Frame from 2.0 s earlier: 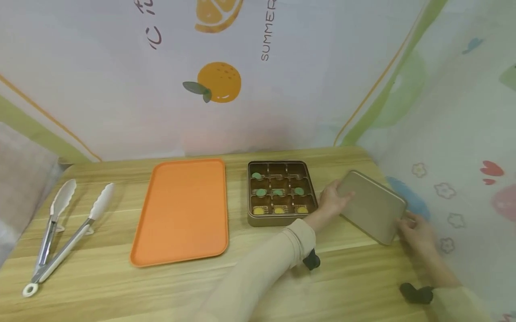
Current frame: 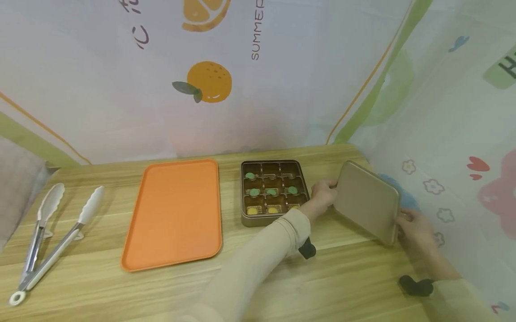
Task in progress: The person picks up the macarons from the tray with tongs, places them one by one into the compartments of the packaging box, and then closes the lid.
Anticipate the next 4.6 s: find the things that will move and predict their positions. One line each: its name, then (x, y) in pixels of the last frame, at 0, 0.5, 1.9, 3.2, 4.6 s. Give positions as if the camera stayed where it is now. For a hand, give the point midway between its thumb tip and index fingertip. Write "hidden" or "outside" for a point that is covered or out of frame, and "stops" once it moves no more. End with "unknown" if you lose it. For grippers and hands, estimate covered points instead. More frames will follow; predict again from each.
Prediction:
square metal tin lid: (366, 202) (358, 182) (304, 172) (276, 182) (275, 186)
left hand: (335, 186) (321, 176) (258, 160) (242, 174) (240, 179)
right hand: (395, 215) (388, 194) (334, 174) (304, 181) (301, 184)

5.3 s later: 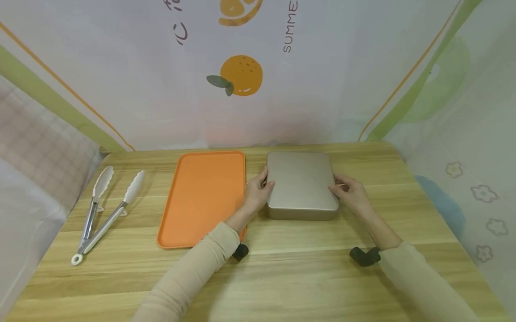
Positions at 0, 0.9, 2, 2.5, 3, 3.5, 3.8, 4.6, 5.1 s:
left hand: (267, 173) (267, 173) (266, 172) (265, 171) (264, 171) (267, 165) (268, 159) (268, 153) (268, 153)
right hand: (328, 181) (328, 180) (330, 179) (329, 180) (330, 180) (330, 172) (328, 166) (324, 159) (323, 159)

